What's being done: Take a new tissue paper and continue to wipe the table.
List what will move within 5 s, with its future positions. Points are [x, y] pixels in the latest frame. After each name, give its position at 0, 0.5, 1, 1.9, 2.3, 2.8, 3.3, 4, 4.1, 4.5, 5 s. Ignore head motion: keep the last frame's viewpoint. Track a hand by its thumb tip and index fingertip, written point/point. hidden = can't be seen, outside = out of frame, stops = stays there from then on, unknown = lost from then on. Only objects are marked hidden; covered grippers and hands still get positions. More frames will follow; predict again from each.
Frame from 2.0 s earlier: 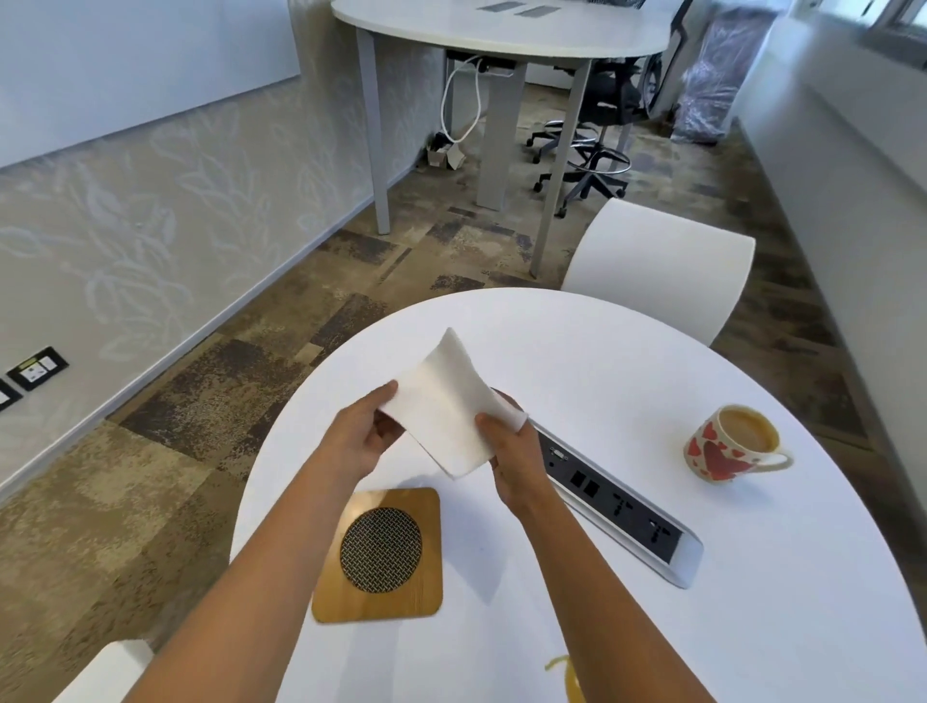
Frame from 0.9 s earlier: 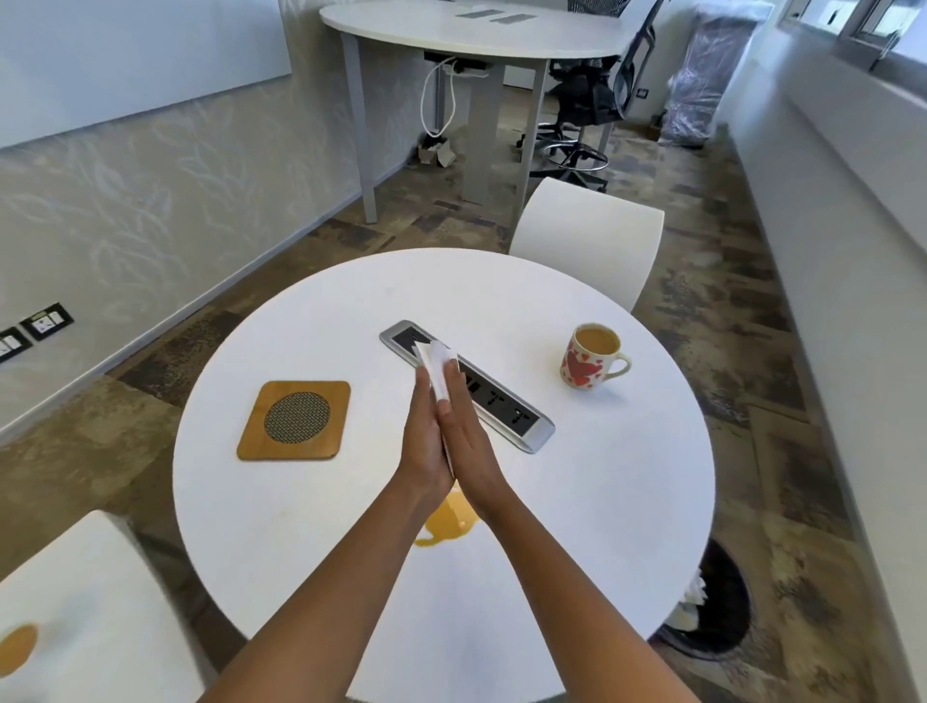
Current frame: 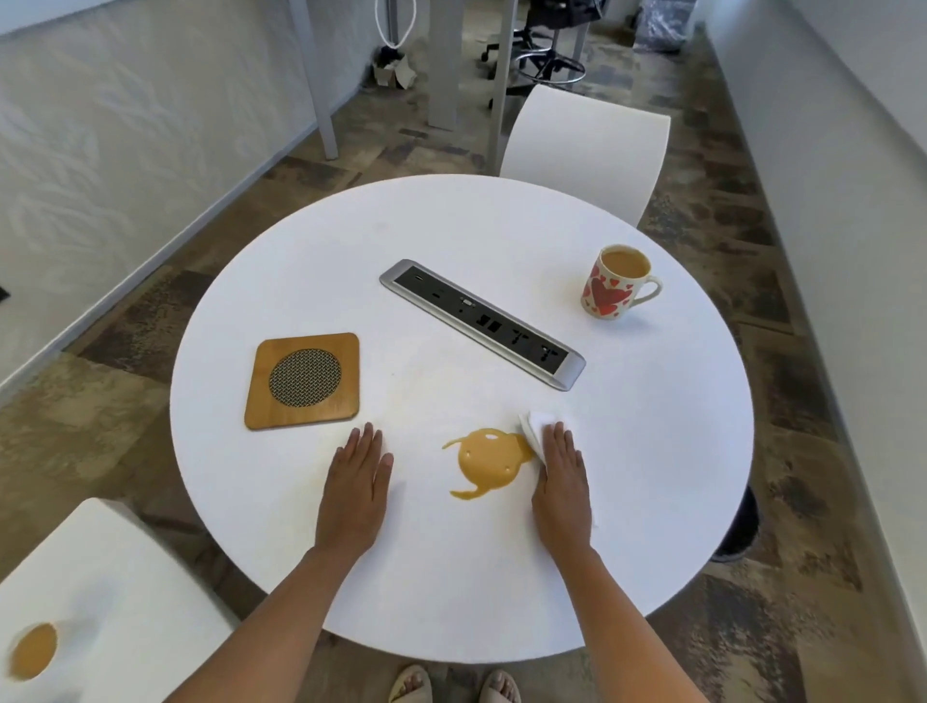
white tissue paper: [542, 435] [451, 427] [427, 458] [506, 511] [528, 428] [503, 415] [462, 439] [553, 462] [548, 463] [503, 464] [449, 505]
left hand: [383, 455]/[375, 428] [379, 459]/[375, 429] [376, 458]/[373, 430] [375, 459]/[373, 431] [422, 427]/[427, 411] [474, 427]/[482, 419] [461, 404]/[465, 414] [412, 464]/[416, 443] [407, 479]/[411, 456] [403, 497]/[406, 466] [400, 505]/[396, 466]
right hand: [557, 470]/[553, 422] [463, 448]/[457, 409] [446, 479]/[421, 444] [539, 512]/[500, 485] [531, 422]/[521, 406] [511, 417]/[510, 401] [487, 466]/[465, 413] [559, 488]/[562, 445] [542, 482]/[555, 442] [501, 478]/[504, 443] [459, 542]/[451, 500]

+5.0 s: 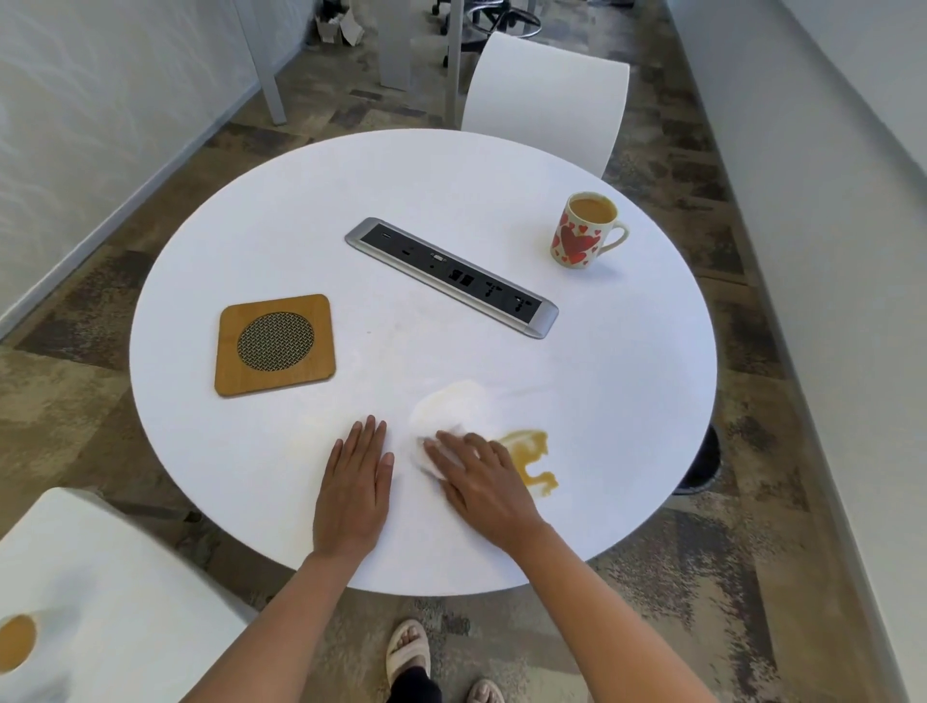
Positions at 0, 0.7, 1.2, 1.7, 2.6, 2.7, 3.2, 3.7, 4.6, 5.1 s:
white tissue paper: [435, 454] [423, 481] [606, 453] [416, 490] [464, 426] [462, 445] [433, 523] [429, 497] [423, 391] [391, 413]
left hand: [387, 456]/[379, 420] [385, 457]/[379, 421] [383, 459]/[379, 422] [366, 445]/[369, 416] [425, 413]/[439, 415] [401, 414]/[413, 409] [369, 441]/[371, 415] [370, 440]/[371, 411] [371, 423]/[364, 394] [371, 426]/[363, 397]
right hand: [447, 487]/[437, 449] [425, 513]/[417, 471] [619, 472]/[617, 432] [421, 515]/[405, 482] [487, 448]/[472, 401] [481, 460]/[467, 416] [453, 550]/[431, 505] [461, 524]/[434, 486] [443, 420]/[422, 394] [415, 434]/[396, 408]

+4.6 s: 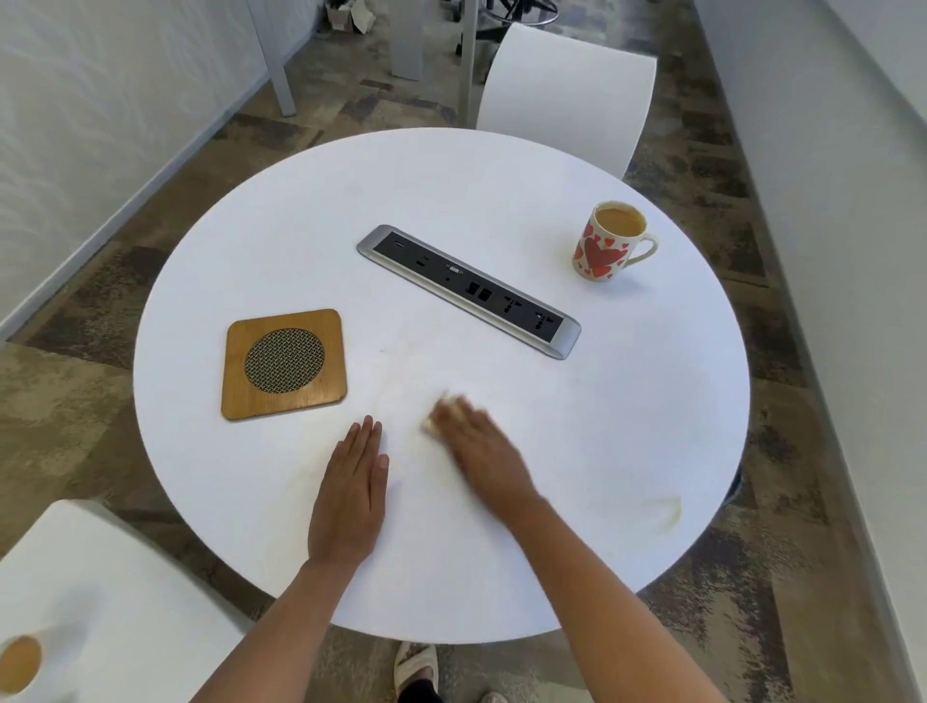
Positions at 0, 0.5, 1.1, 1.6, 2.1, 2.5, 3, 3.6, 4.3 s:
white tissue paper: [439, 416] [405, 441] [458, 496] [670, 453] [468, 600] [613, 512] [461, 535] [581, 498] [529, 471]
left hand: [384, 455]/[377, 420] [385, 459]/[376, 423] [430, 488]/[415, 447] [460, 526]/[430, 476] [444, 519]/[428, 477] [442, 521]/[429, 477] [431, 514]/[427, 475] [435, 518]/[429, 478] [513, 454]/[513, 447]
right hand: [460, 448]/[438, 420] [430, 463]/[410, 435] [473, 532]/[456, 495] [690, 488]/[665, 441] [499, 651]/[449, 605] [645, 552]/[611, 511] [489, 569]/[451, 536] [609, 536]/[573, 501] [554, 464]/[542, 436]

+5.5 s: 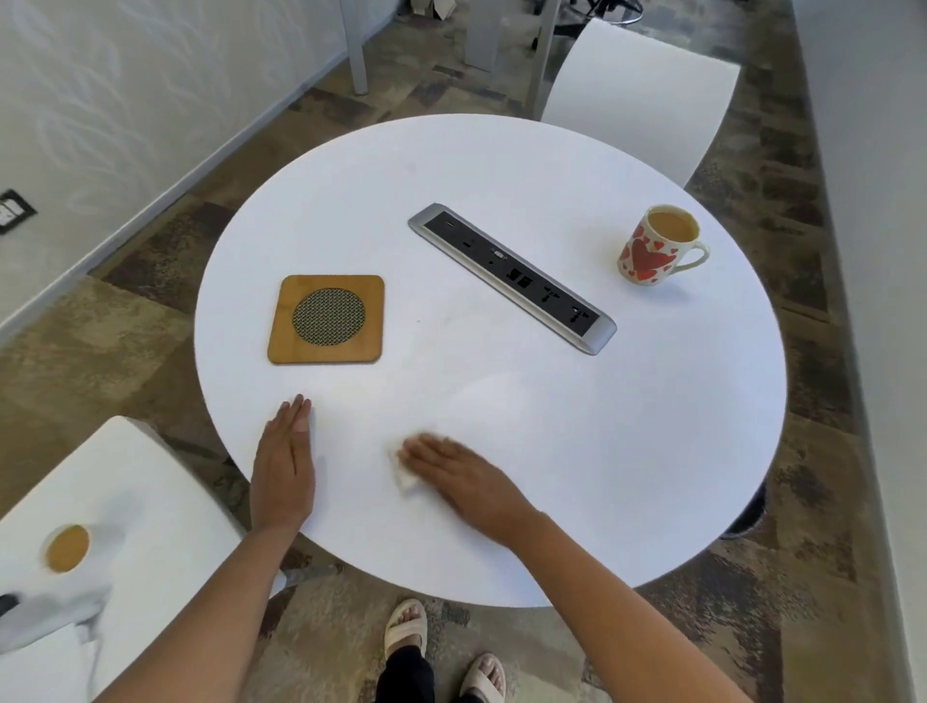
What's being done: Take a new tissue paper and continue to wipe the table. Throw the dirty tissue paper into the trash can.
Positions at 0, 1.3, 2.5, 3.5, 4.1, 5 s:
white tissue paper: [410, 464] [370, 462] [564, 414] [780, 370] [831, 408] hidden
left hand: [301, 422]/[306, 399] [368, 379]/[376, 354] [499, 368]/[508, 362] [745, 354]/[776, 352] [731, 353]/[723, 325] [681, 348]/[678, 328]
right hand: [436, 468]/[409, 444] [390, 472]/[361, 455] [578, 415]/[559, 402] [780, 369]/[795, 364] [851, 410]/[842, 398] [809, 327]/[804, 327]

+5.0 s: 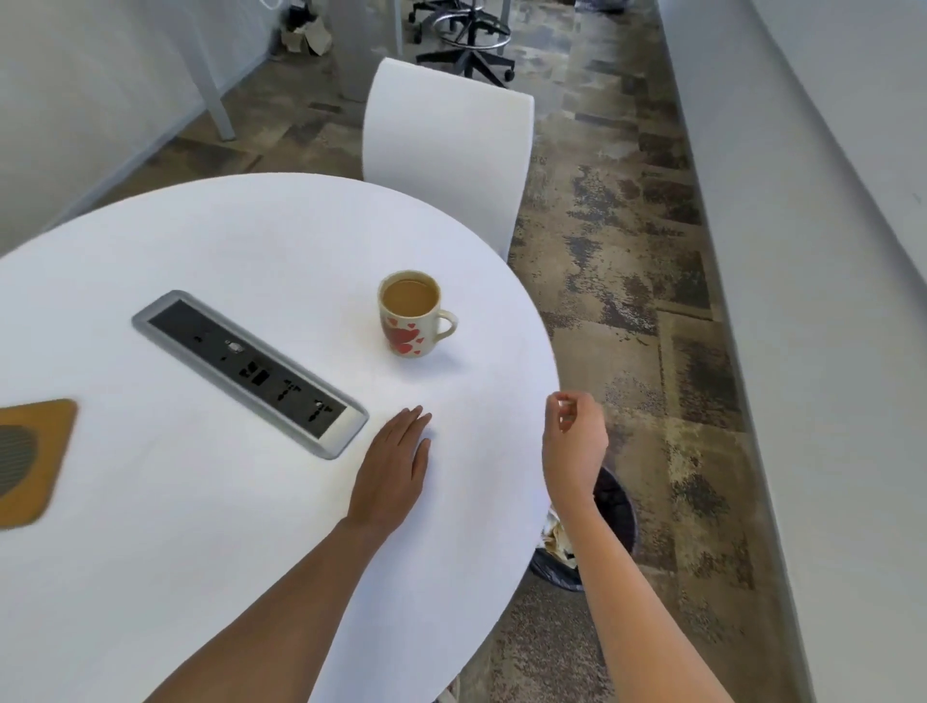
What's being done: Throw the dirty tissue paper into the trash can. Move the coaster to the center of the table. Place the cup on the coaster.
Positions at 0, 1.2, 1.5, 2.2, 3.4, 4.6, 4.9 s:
square wooden coaster with mesh center: [12, 459] [35, 463] [49, 462] [132, 472] [256, 529] [277, 544] [277, 544]
left hand: [423, 439]/[428, 412] outside outside outside [113, 558]/[131, 575] [166, 347]/[183, 327] [271, 312]/[280, 286]
right hand: [554, 397]/[553, 397] [17, 451]/[55, 429] [19, 452]/[62, 432] [108, 468]/[150, 445] [255, 542]/[286, 520] [351, 327]/[375, 326] [414, 304]/[434, 299]

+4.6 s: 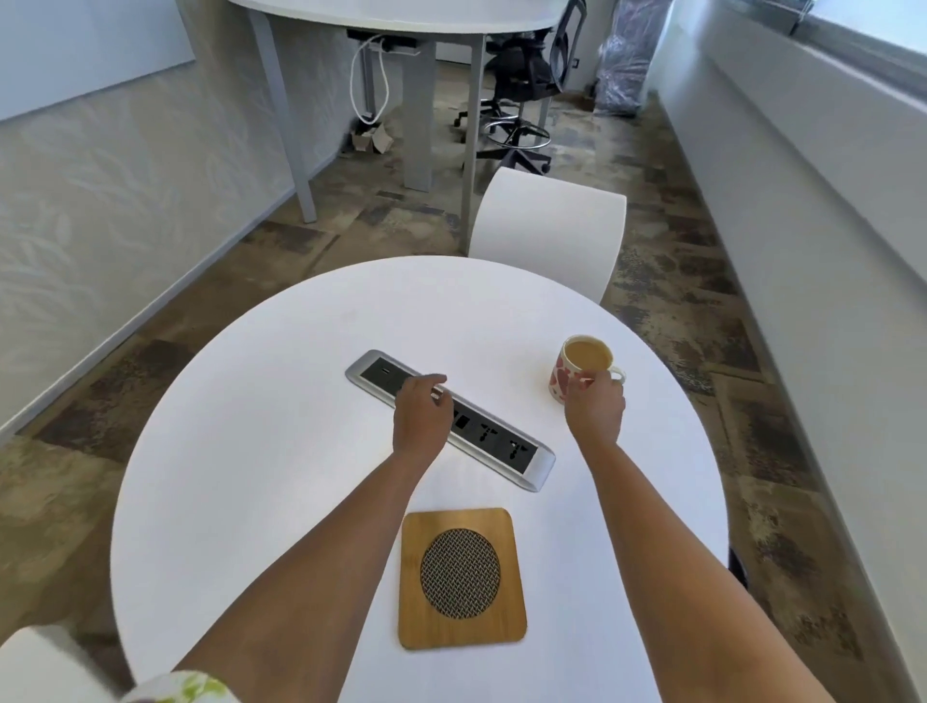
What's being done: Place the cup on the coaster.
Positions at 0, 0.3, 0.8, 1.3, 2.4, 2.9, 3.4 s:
mug with red hearts: [581, 370] [579, 371] [580, 372] [577, 372] [494, 478] [471, 532] [467, 539]
left hand: [443, 391]/[446, 377] [505, 366]/[505, 346] [594, 388]/[563, 335] [599, 384]/[577, 336] [515, 528]/[492, 451] [496, 596]/[462, 509] [498, 597]/[460, 513]
right hand: [580, 378]/[589, 378] [613, 361]/[621, 357] [617, 355]/[613, 379] [619, 356]/[608, 381] [546, 475]/[528, 497] [518, 533]/[504, 565] [518, 537]/[507, 569]

